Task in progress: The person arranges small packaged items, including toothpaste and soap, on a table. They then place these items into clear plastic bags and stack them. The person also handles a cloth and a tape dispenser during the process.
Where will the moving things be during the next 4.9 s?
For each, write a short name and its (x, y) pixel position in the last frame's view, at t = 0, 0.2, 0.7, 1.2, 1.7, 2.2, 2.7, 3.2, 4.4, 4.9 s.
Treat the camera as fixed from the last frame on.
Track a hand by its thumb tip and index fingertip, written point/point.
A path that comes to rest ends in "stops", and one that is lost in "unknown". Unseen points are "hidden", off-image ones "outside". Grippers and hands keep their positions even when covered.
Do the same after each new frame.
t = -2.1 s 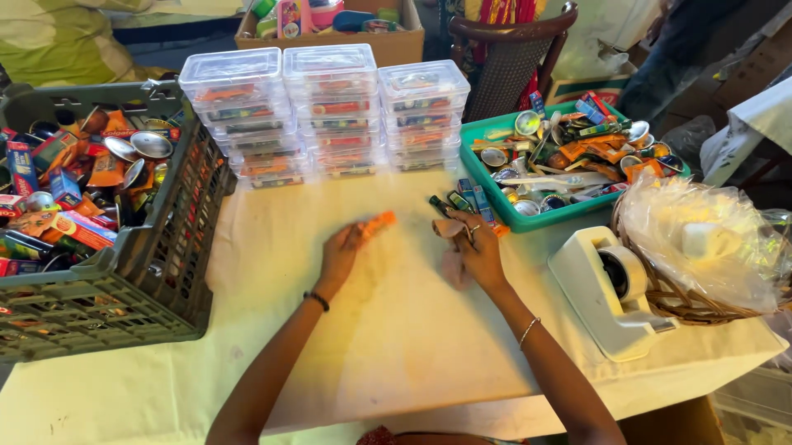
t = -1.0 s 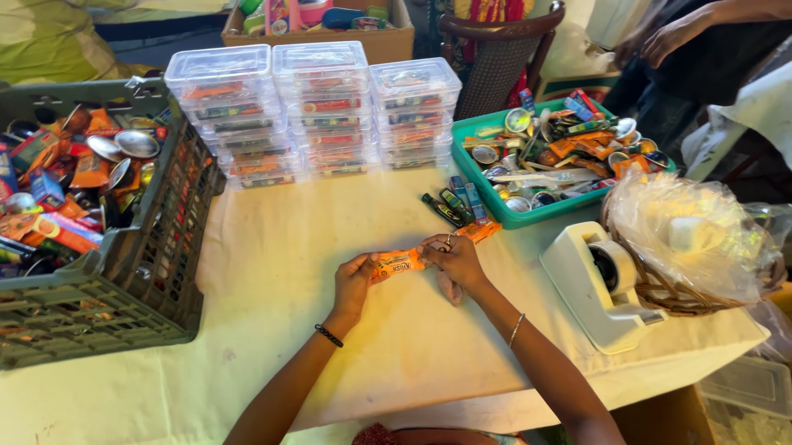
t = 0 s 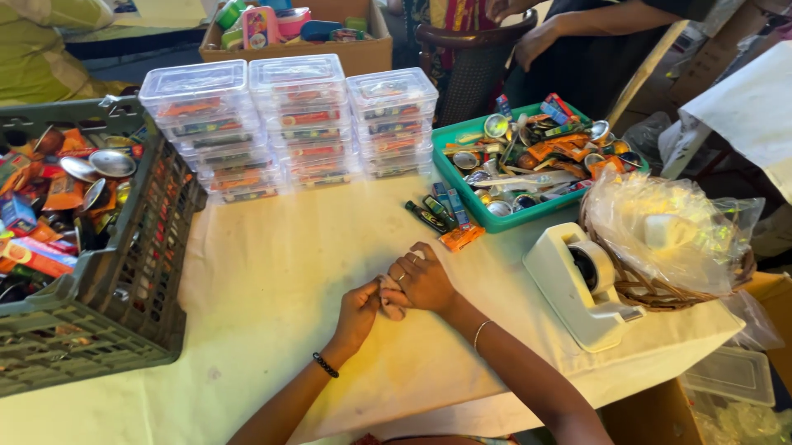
orange soap packet: (388, 282) (376, 290) (369, 281) (365, 266) (378, 270) (385, 274) (295, 235) (324, 240) (342, 255) (326, 265)
pinkish-brown cloth: (392, 298) (393, 295) (392, 293) (387, 282) (386, 290) (396, 294) (445, 233) (455, 236) stops
small clear plastic bag: hidden hidden hidden hidden hidden hidden hidden hidden (683, 183) (426, 245)
left hand: (379, 295)/(387, 298) (379, 286)/(384, 286) (362, 277)/(374, 270) (344, 269)/(355, 259) (359, 281)/(369, 261) (357, 284)/(369, 268) (280, 250)/(283, 245) (307, 251)/(309, 244) (320, 261)/(321, 253) (384, 267)/(387, 259)
right hand: (382, 297)/(397, 275) (384, 301)/(399, 273) (384, 292)/(402, 271) (391, 267)/(385, 256) (386, 273)/(397, 290) (398, 287)/(405, 274) (442, 253)/(444, 218) (489, 235)/(494, 216) (702, 175)/(698, 184) (441, 203)/(444, 211)

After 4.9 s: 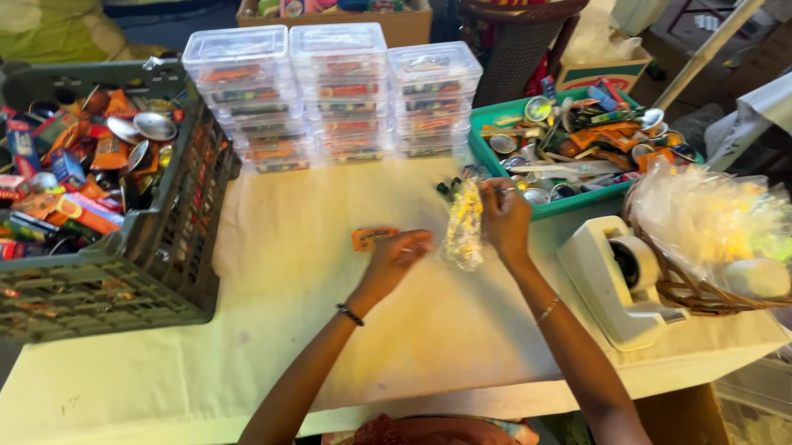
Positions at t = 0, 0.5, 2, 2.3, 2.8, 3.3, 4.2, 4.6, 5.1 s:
small clear plastic bag: (464, 225) (424, 223) (434, 234) (437, 234) (432, 245) (426, 250) (396, 260) (350, 258) (339, 257)
left hand: (421, 243)/(423, 235) (419, 239)/(421, 235) (406, 231)/(403, 234) (414, 231)/(404, 227) (408, 227)/(404, 231) (407, 234)/(402, 233) (384, 227)/(391, 222) (332, 256)/(331, 249) (357, 262)/(342, 235)
right hand: (485, 184)/(486, 192) (441, 229)/(448, 221) (453, 218)/(458, 221) (456, 220)/(457, 226) (451, 227)/(461, 212) (457, 245)/(459, 230) (429, 301)/(401, 289) (346, 277)/(339, 281) (388, 238)/(376, 220)

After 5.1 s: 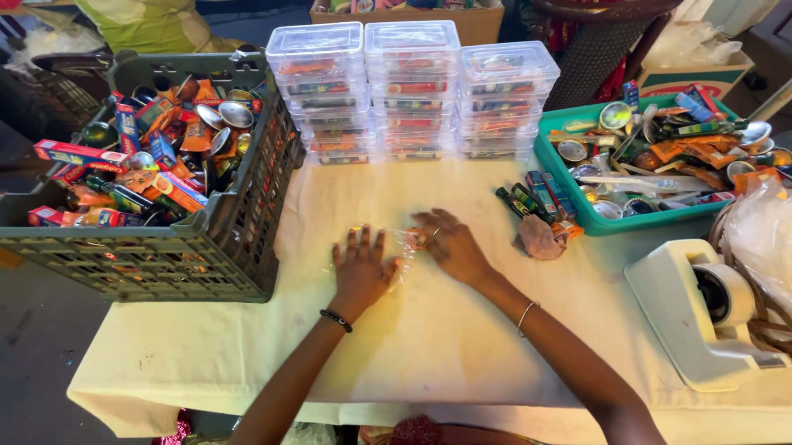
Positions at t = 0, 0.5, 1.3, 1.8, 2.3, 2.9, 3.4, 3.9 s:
orange soap packet: (415, 240) (464, 243) (493, 248) (490, 252) (519, 232) (530, 224) (527, 226) (501, 242)
small clear plastic bag: (377, 257) (409, 258) (445, 260) (447, 243) (468, 264) (464, 255) (460, 250) (449, 227)
left hand: (395, 262)/(382, 236) (420, 261)/(417, 234) (413, 238)/(406, 223) (424, 247)/(420, 236) (434, 243)/(438, 238) (431, 244)/(437, 244) (425, 240)/(423, 233) (421, 233)/(428, 224)
right hand: (427, 241)/(416, 222) (468, 255)/(462, 232) (471, 244)/(471, 236) (477, 240)/(469, 233) (488, 238)/(497, 229) (500, 226)/(512, 221) (499, 225)/(512, 220) (477, 248)/(493, 230)

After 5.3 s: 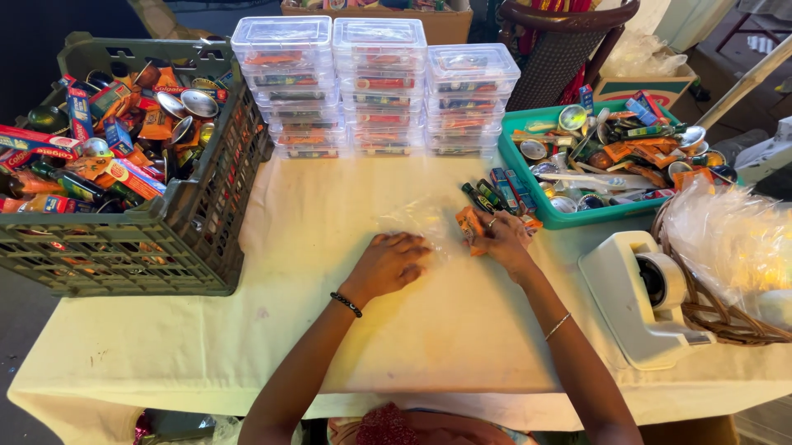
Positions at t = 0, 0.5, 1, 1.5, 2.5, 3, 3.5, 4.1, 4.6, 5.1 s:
orange soap packet: (471, 227) (462, 220) (460, 220) (446, 244) (416, 220) (441, 222) (450, 207) (421, 226) (395, 214) (418, 224)
pinkish-brown cloth: (520, 230) (520, 230) (520, 230) (520, 230) (520, 230) (520, 230) (520, 230) (520, 230) (520, 230) (546, 181)
small clear plastic bag: (418, 227) (409, 218) (406, 215) (410, 217) (414, 217) (411, 215) (423, 206) (414, 217) (401, 221) (424, 242)
left hand: (418, 270)/(429, 251) (413, 256)/(413, 246) (420, 263)/(415, 244) (414, 244)/(414, 246) (442, 252)/(440, 236) (426, 245)/(424, 233) (449, 265)/(451, 241) (418, 230)/(421, 220) (405, 230)/(409, 225) (420, 246)/(424, 240)
right hand: (469, 238)/(472, 212) (475, 227)/(471, 213) (478, 224)/(477, 215) (468, 237)/(463, 234) (448, 252)/(446, 244) (462, 236)/(460, 235) (458, 239)/(456, 221) (439, 256)/(433, 242) (439, 255)/(437, 254) (530, 190)/(537, 190)

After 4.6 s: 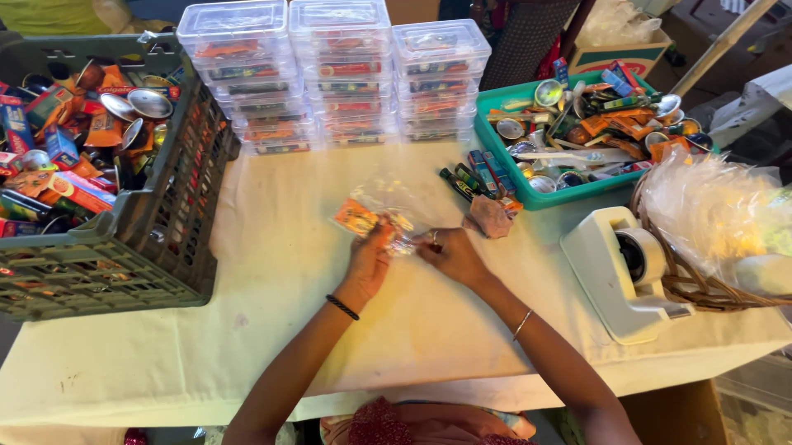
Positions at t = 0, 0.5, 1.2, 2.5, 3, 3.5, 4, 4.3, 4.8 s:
orange soap packet: (363, 220) (391, 228) (386, 231) (357, 273) stops
pinkish-brown cloth: (489, 216) (526, 169) (350, 192) stops
small clear plastic bag: (381, 215) (407, 235) (414, 232) (377, 235) (379, 243) (391, 249) (398, 247) (393, 243) (392, 245)
small dark green bottle: (455, 185) (455, 185) (465, 215) (417, 245) (383, 245) (382, 249) (395, 251) (380, 252) (380, 252)
left hand: (385, 224)/(390, 218) (402, 239)/(406, 232) (402, 239)/(387, 212) (426, 254)/(420, 244) (349, 219)/(344, 215) (364, 232)/(359, 225) (381, 277)/(380, 240) (387, 282)/(382, 245) (433, 294)/(428, 257)
right hand: (422, 247)/(420, 246) (511, 176)/(519, 175) (477, 217)/(457, 207) (454, 237)/(455, 230) (437, 237)/(440, 235) (436, 240)/(431, 233) (434, 252)/(419, 243) (484, 226)/(468, 215) (503, 200)/(502, 196)

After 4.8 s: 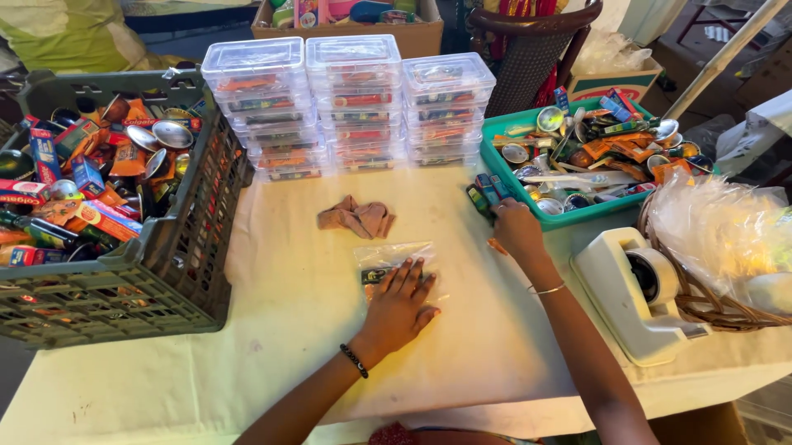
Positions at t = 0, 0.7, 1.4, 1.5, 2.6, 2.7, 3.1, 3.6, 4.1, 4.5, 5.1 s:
orange soap packet: (371, 293) (371, 293) (371, 293) (371, 293) (371, 293) (371, 293) (371, 293) (371, 293) (371, 293) (371, 293) (347, 240)
small dark green bottle: (376, 276) (376, 276) (376, 276) (376, 276) (376, 276) (376, 276) (376, 276) (376, 276) (376, 276) (376, 276) (359, 236)
small blue toothpaste box: (489, 190) (478, 190) (453, 253) (444, 252) (396, 253) (396, 251) (397, 248) (389, 251) (385, 255) (386, 261) (387, 252)
left hand: (435, 311)/(428, 275) (426, 300)/(417, 261) (365, 258)/(347, 234) (364, 256)/(345, 234) (355, 253)/(343, 236) (358, 255)/(345, 235) (384, 272)/(373, 245) (364, 259)/(368, 247) (360, 244)/(366, 243) (367, 254)/(364, 251) (362, 239)/(368, 241)
right hand: (498, 215)/(497, 211) (496, 199)/(499, 198) (478, 249)/(471, 243) (471, 251)/(463, 244) (428, 257)/(432, 247) (429, 256)/(433, 248) (436, 253)/(424, 245) (412, 258)/(412, 241) (418, 252)/(414, 245) (421, 230)/(411, 218) (400, 234)/(401, 237)

